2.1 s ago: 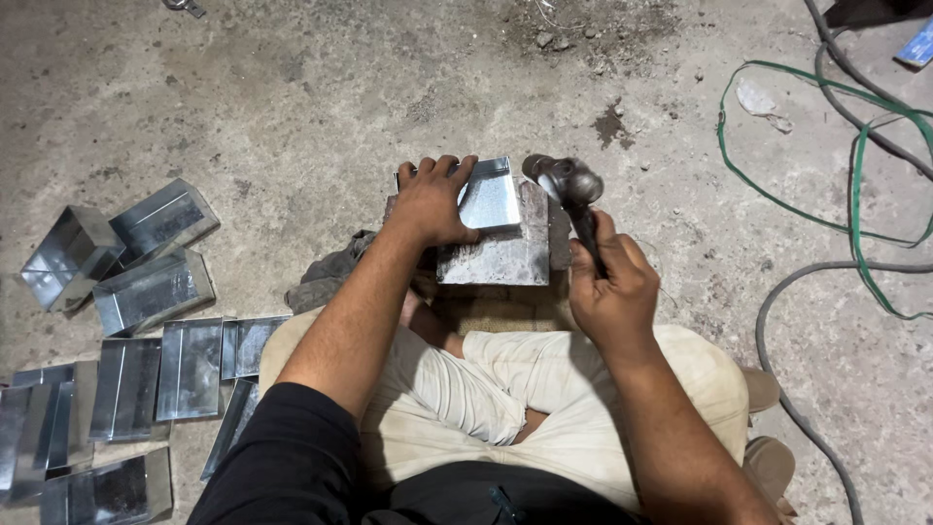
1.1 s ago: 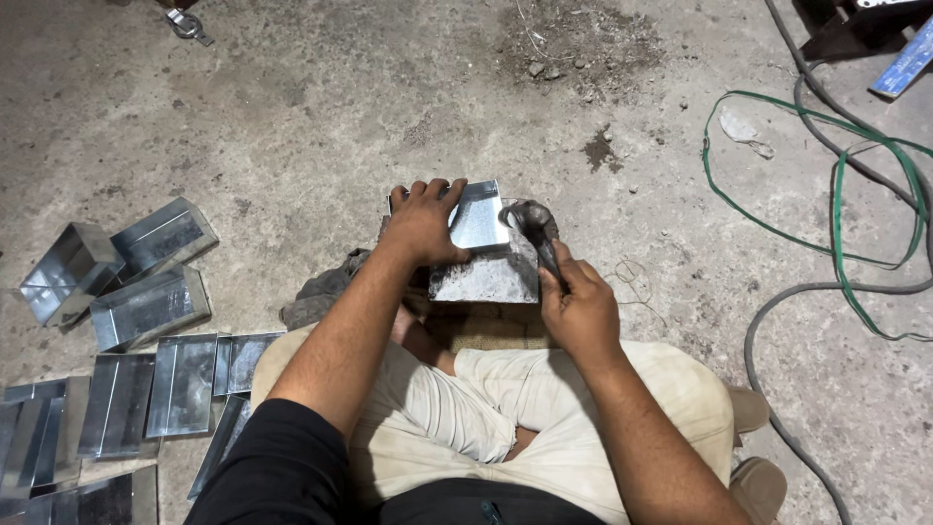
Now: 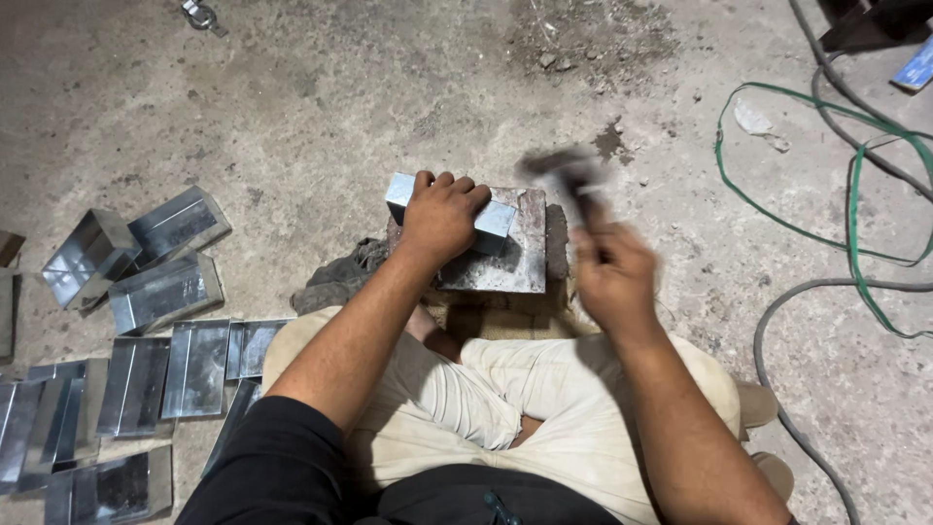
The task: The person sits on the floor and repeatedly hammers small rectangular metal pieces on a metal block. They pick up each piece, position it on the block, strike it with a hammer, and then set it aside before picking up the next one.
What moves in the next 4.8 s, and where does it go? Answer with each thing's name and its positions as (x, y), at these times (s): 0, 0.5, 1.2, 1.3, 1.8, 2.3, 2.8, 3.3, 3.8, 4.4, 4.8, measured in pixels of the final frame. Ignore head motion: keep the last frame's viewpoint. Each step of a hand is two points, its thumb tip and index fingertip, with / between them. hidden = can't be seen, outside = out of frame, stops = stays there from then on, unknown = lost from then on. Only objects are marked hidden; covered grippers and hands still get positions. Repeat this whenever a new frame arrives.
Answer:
ball-peen hammer: (579, 190) (562, 196) (554, 247) (554, 246) (694, 179) (554, 193) (553, 229) (569, 256) (568, 255) (600, 202) (544, 232)
rectangular sheet-metal box: (450, 214) (449, 210) (449, 213) (451, 216) (434, 244) (437, 241) (444, 246) (468, 244) (451, 249) (447, 232) (446, 231)
left hand: (464, 211)/(478, 201) (465, 205)/(477, 199) (494, 229)/(473, 173) (491, 256)/(475, 170) (451, 229)/(413, 184) (453, 226)/(415, 184) (462, 247)/(426, 168) (472, 245)/(410, 186) (424, 225)/(435, 199) (466, 226)/(472, 218) (465, 224)/(470, 218)
right hand: (573, 228)/(575, 203) (570, 235)/(580, 203) (560, 279)/(567, 250) (559, 278)/(568, 248) (647, 235)/(657, 216) (548, 237)/(561, 210) (555, 258)/(563, 232) (561, 271)/(561, 258) (560, 276)/(569, 253) (582, 238)/(591, 211) (560, 257)/(570, 224)

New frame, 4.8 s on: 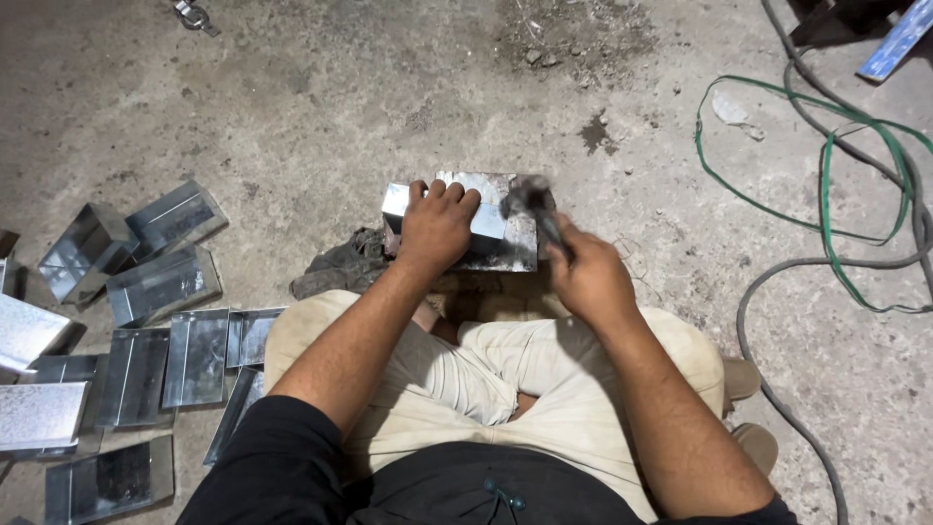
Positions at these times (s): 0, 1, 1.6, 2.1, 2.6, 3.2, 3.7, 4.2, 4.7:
ball-peen hammer: (541, 216) (505, 158) (542, 200) (553, 207) (583, 196) (527, 234) (761, 194) (549, 213) (549, 232)
rectangular sheet-metal box: (445, 219) (499, 217) (444, 209) (454, 210) (452, 211) (449, 208) (440, 229) (442, 227) (466, 190)
left hand: (464, 211)/(468, 205) (464, 211)/(473, 180) (464, 200)/(472, 194) (458, 187)/(456, 176) (457, 256)/(461, 173) (455, 254)/(459, 170) (455, 216)/(422, 181) (459, 218)/(424, 181) (476, 246)/(442, 162)
right hand: (558, 240)/(566, 208) (530, 193)/(526, 165) (564, 225)/(571, 193) (556, 244)/(565, 211) (582, 240)/(598, 210) (536, 261)/(543, 230) (667, 238)/(680, 215) (545, 239)/(561, 216) (553, 263)/(556, 239)

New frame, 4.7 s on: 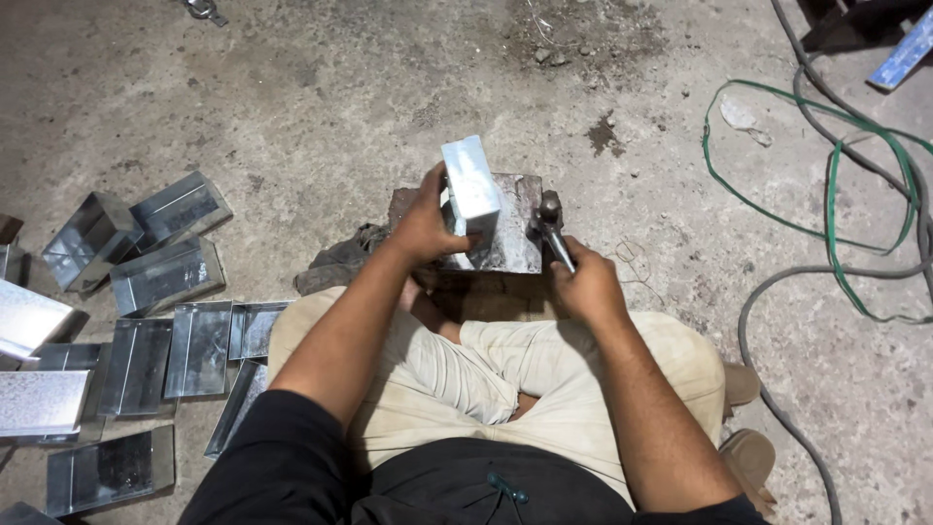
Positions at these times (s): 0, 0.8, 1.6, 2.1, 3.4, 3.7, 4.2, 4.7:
ball-peen hammer: (553, 233) (584, 212) (546, 272) (546, 271) (524, 204) (529, 209) (528, 241) (535, 267)
rectangular sheet-metal box: (471, 190) (487, 190) (461, 217) (452, 208) (447, 224) (447, 221) (445, 217) (433, 225)
left hand: (480, 245)/(447, 161) (489, 245)/(458, 159) (383, 133)/(360, 122) (494, 225)/(434, 160) (471, 265)/(474, 181) (477, 264)/(469, 176) (465, 263)/(469, 179) (446, 276)/(467, 185)
right hand: (556, 264)/(559, 240) (572, 244)/(584, 222) (536, 273)/(537, 289) (543, 269)/(541, 286) (537, 236)/(540, 208) (537, 241)/(544, 214) (537, 275)/(544, 252) (530, 284)/(540, 269)

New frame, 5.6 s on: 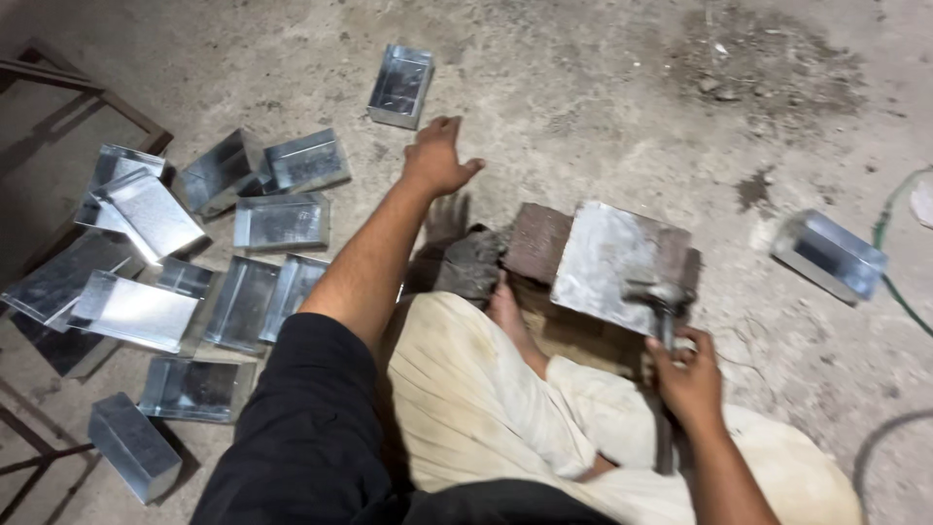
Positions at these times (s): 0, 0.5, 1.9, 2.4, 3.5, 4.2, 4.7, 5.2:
ball-peen hammer: (663, 330) (693, 364) (735, 320) (692, 304) (909, 316) (713, 297) (742, 272) outside
rectangular sheet-metal box: (401, 86) (401, 86) (618, 272) (620, 272) (621, 273) (618, 272) (616, 273) (664, 291)
left hand: (481, 165)/(456, 116) (456, 161)/(427, 114) (597, 299)/(622, 208) (600, 296)/(623, 207) (612, 252)/(627, 243) (621, 245)/(629, 236) (619, 245)/(625, 237) (604, 258)/(616, 228)
right hand: (651, 345)/(673, 337) (688, 378)/(693, 387) (703, 368)/(745, 334) (691, 352)/(713, 318) (827, 381)/(851, 380) (695, 349)/(721, 322) (726, 330)/(750, 300) (886, 347)/outside

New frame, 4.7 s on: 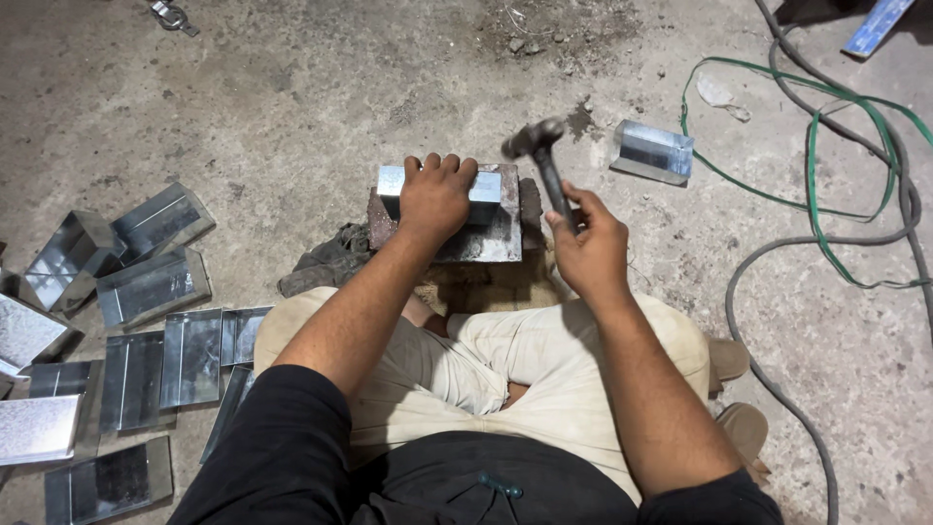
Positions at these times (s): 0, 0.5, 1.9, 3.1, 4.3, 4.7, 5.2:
ball-peen hammer: (547, 166) (587, 69) (538, 179) (688, 194) (519, 199) (545, 210) (568, 217)
rectangular sheet-metal box: (439, 193) (486, 193) (436, 193) (464, 186) (422, 230) (436, 230) (449, 216)
left hand: (461, 182)/(465, 175) (453, 198)/(452, 168) (456, 189)/(463, 179) (480, 244)/(442, 156) (438, 207)/(421, 192) (454, 242)/(422, 164) (454, 247)/(462, 187)
right hand: (552, 217)/(562, 188) (594, 161)/(610, 125) (552, 223)/(558, 191) (614, 253)/(645, 228) (531, 243)/(539, 213) (548, 250)/(556, 221) (562, 246)/(573, 225)

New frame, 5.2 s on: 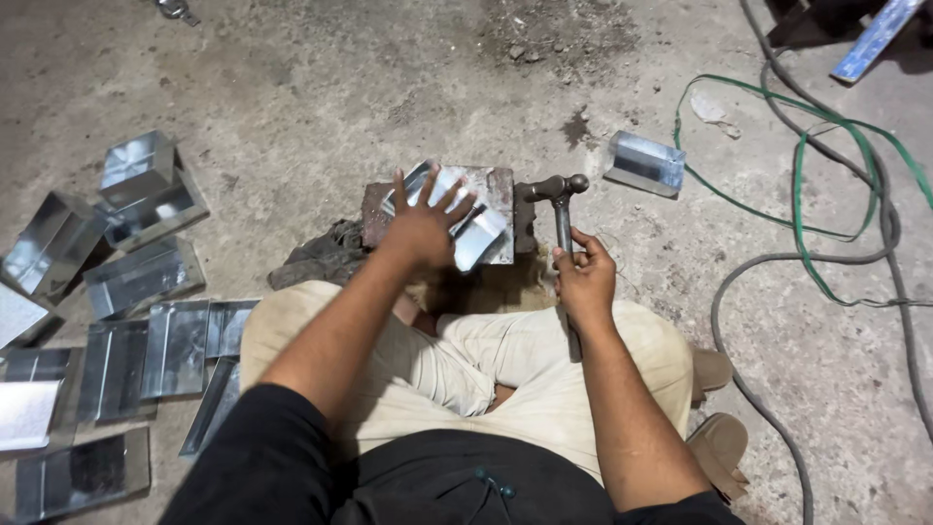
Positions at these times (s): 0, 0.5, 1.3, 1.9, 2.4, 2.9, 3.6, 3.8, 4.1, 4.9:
ball-peen hammer: (563, 223) (564, 206) (596, 144) (454, 154) (632, 122) (528, 194) (529, 228) (524, 233) (524, 235) (545, 200)
rectangular sheet-metal box: (446, 217) (435, 205) (477, 214) (464, 201) (432, 201) (427, 203) (443, 215) (443, 215) (443, 213) (426, 231)
left hand: (449, 248)/(460, 189) (444, 205)/(459, 194) (432, 211)/(438, 176) (437, 207)/(431, 175) (449, 194)/(456, 188) (439, 200)/(449, 186) (446, 260)/(448, 177) (445, 258)/(449, 178) (444, 258)/(448, 176) (434, 220)/(407, 190)
right hand: (556, 251)/(567, 231) (565, 253)/(587, 214) (596, 216)/(615, 173) (485, 210)/(475, 161) (605, 199)/(625, 181) (538, 241)/(543, 202) (539, 268)/(542, 237) (536, 274)/(541, 245) (536, 276)/(540, 246) (550, 253)/(558, 222)

